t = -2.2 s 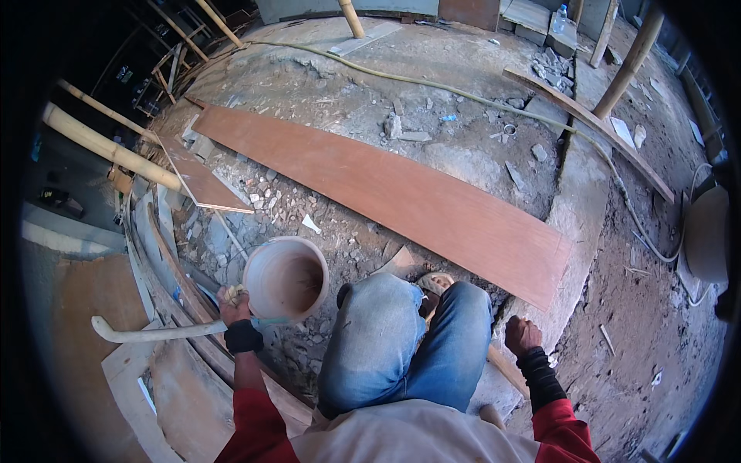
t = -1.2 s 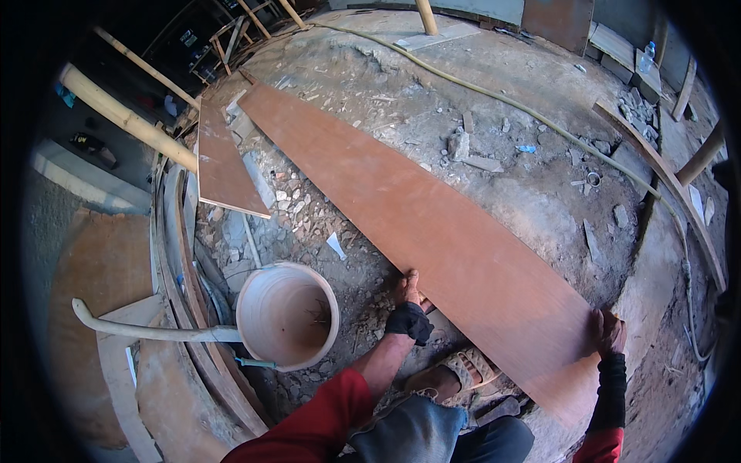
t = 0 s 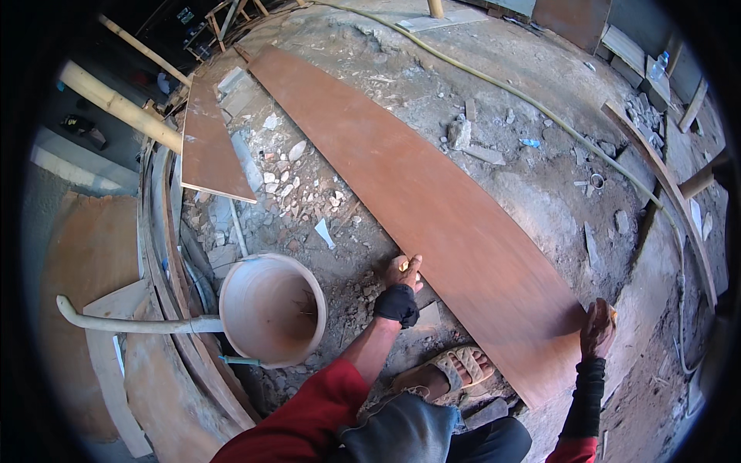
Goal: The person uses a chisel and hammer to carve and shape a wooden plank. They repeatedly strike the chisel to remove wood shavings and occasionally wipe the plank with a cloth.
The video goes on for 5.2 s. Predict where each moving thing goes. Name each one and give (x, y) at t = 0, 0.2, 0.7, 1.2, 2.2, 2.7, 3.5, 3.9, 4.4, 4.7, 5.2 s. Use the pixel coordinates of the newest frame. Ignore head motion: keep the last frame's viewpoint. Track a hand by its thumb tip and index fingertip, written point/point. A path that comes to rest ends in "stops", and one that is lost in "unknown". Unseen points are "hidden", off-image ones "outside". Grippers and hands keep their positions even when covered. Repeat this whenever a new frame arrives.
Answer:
long reddish plywood plank: (411, 197) (447, 215) (457, 247) (469, 232) (533, 209) (498, 182) (498, 179) (513, 187) (481, 161) stops
hatchet with wooden handle: (489, 413) (489, 413) (489, 413) (489, 413) (489, 413) (489, 413) (489, 413) (484, 442) (479, 439) (553, 427) (592, 400)
narrow reddish timber batten: hidden hidden (591, 368) (599, 356) (534, 263) stops
left hand: (415, 251)/(409, 255) (419, 251)/(419, 253) (417, 245)/(414, 245) (429, 229)/(426, 229) (509, 209)/(500, 208) (525, 242)/(519, 248) (511, 223)/(504, 232) (504, 214)/(484, 214) (563, 295)/(580, 267) (560, 293)/(579, 266) (558, 292)/(581, 268)
right hand: (592, 307)/(597, 303) (611, 336)/(620, 329) (587, 388)/(588, 385) (594, 371)/(601, 373) (637, 350)/(630, 359) (626, 367)/(623, 366) (580, 384)/(587, 377) (477, 448)/(496, 430) (477, 456)/(493, 440) (553, 437)/(550, 441) (596, 394)/(592, 400)

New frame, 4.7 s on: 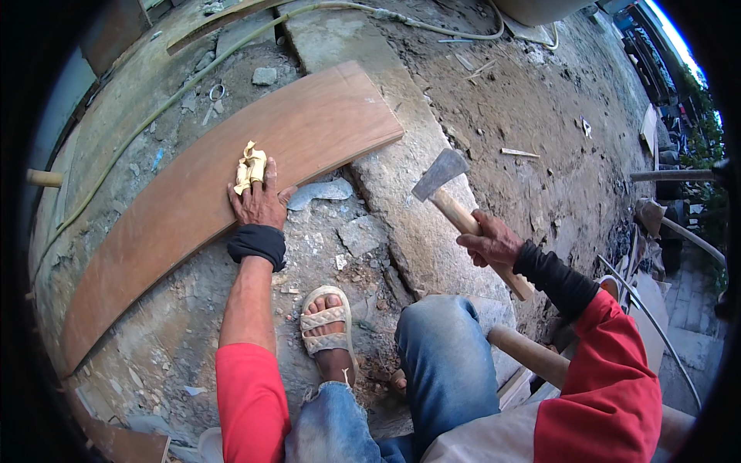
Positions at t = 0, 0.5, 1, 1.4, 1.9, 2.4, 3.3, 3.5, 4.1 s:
hatchet with wooden handle: (463, 220) (456, 162) (433, 164) (436, 168) (410, 170) (412, 143) (403, 138) (396, 139) (394, 143)
left hand: (292, 188)/(270, 158) (291, 190)/(270, 158) (289, 190)/(270, 158) (290, 189)/(270, 157) (292, 187)/(272, 155) (293, 185)/(270, 154) (309, 175)/(278, 147) stops
right hand: (463, 239)/(470, 238) (439, 166)/(446, 171) (424, 163)/(434, 171) (425, 175)/(436, 179) (433, 165)/(417, 150) (415, 168)/(424, 150) (415, 152)/(423, 141) (412, 154)/(416, 141) (413, 154)/(414, 139)

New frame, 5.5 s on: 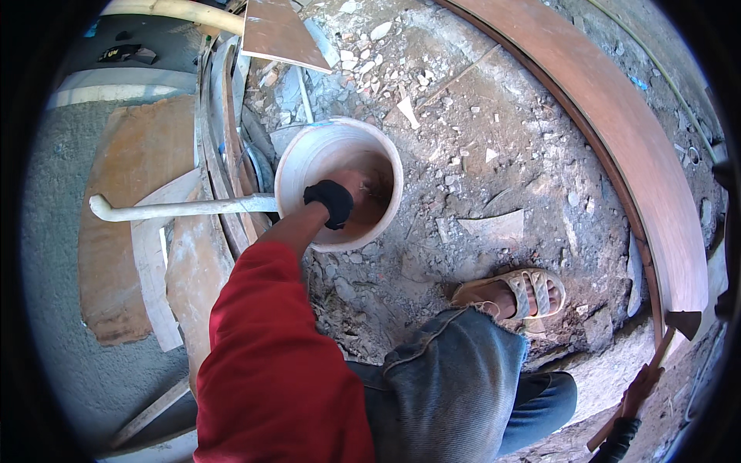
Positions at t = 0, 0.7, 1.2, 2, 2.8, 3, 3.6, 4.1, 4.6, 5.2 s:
hatchet with wooden handle: (660, 357) (589, 358) (574, 359) stops
left hand: (363, 190)/(366, 183) (419, 178)/(436, 176) (468, 248)/(480, 241) (452, 246)/(476, 232) (468, 248)/(484, 230) (475, 255)/(487, 235) (467, 219)/(481, 191) (479, 238)/(489, 224) (476, 246)/(490, 233) (515, 250)/(526, 229)
right hand: (647, 367)/(659, 369) (577, 369)/(582, 373) (492, 266)/(500, 229) (487, 253)/(476, 250) (510, 236)/(502, 233) (524, 228)/(517, 227) (507, 250)/(504, 247) (488, 250)/(495, 242) (491, 259)/(495, 251) (473, 224)/(479, 221)

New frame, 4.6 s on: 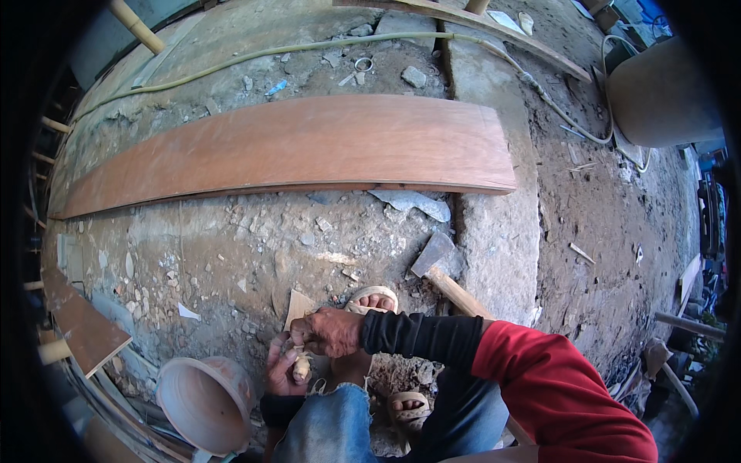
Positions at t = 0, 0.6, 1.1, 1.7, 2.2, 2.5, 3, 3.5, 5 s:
hatchet with wooden handle: (461, 299) (461, 299) (461, 299) (461, 299) (461, 299) (461, 299) (461, 299) (471, 275) (468, 285)
left hand: (292, 351)/(291, 331) (311, 323)/(308, 297) (315, 315)/(314, 289) (309, 317)/(309, 290) (300, 322)/(300, 295) (278, 336)/(280, 304) (177, 400)/(178, 391) (226, 381)/(226, 376) (203, 381)/(205, 376)
right hand: (308, 347)/(303, 340) (279, 340)/(281, 332) (276, 327)/(280, 319) (283, 320)/(288, 317) (290, 327)/(296, 325) (303, 333)/(305, 330) (368, 238)/(366, 237) (472, 289)/(468, 261) (491, 308)/(484, 294)

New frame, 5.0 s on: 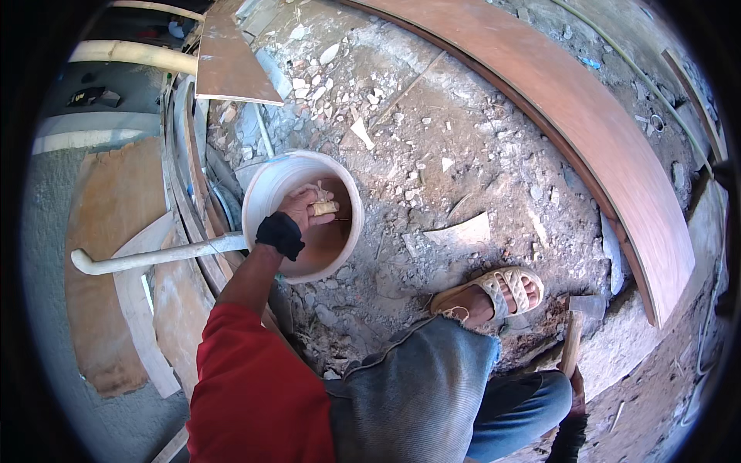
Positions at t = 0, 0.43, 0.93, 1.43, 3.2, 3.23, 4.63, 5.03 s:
long reddish plywood plank: (553, 83) (553, 83) (553, 83) (553, 83) (553, 83) (553, 83) (553, 83) (561, 100)
hatchet with wooden handle: (572, 345) (568, 354) (588, 389) (583, 395) (575, 387) (574, 387) (633, 370) (613, 372)
left hand: (318, 191)/(322, 189) (314, 181)/(318, 177) (317, 179)/(320, 178) (316, 216)/(321, 205) (661, 295)/(662, 291) (660, 295)/(662, 292) (663, 292)/(668, 290) (639, 276)/(651, 273)
right hand: (562, 376)/(566, 361) (562, 382)/(555, 375) (569, 413)/(583, 406) (563, 413)/(568, 413) (550, 409)/(561, 411) (550, 409)/(562, 411) (613, 373)/(607, 380) (594, 375)/(591, 386)

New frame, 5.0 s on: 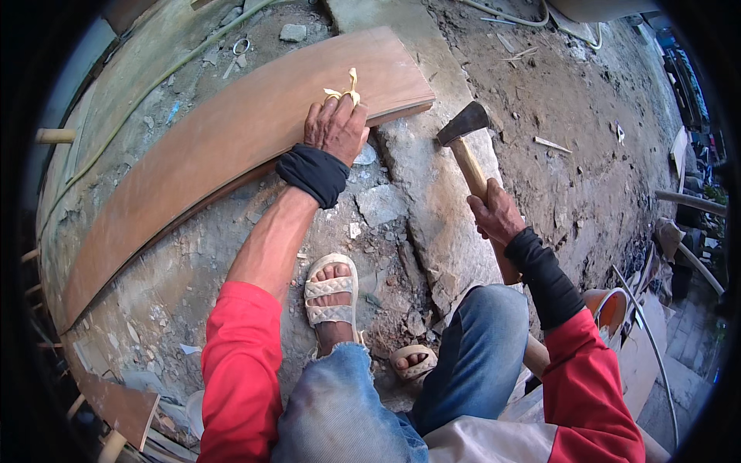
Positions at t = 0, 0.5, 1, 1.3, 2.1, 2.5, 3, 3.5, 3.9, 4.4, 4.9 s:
long reddish plywood plank: (214, 141) (208, 124) (212, 144) (219, 135) stops
hatchet with wooden handle: (474, 174) (475, 171) (475, 169) (473, 172) (482, 143) (476, 142) (477, 135) (465, 127) (459, 123) (444, 126) (441, 125)
left hand: (361, 127)/(360, 109) (344, 91)/(337, 82) (356, 124)/(351, 116) (367, 85)/(355, 66) (365, 93)/(359, 69) (363, 94)/(357, 70) (365, 90)/(359, 70) (366, 89)/(360, 70) (358, 90)/(364, 71) (359, 87)/(358, 80) (381, 87)/(376, 79)
right hand: (470, 198)/(485, 201) (472, 197)/(486, 198) (474, 196)/(487, 197) (472, 198)/(485, 198) (471, 160)/(476, 162) (467, 160)/(472, 161) (471, 168)/(486, 156) (505, 127)/(491, 110) (473, 156)/(480, 140) (455, 161)/(467, 147) (453, 160)/(465, 147)

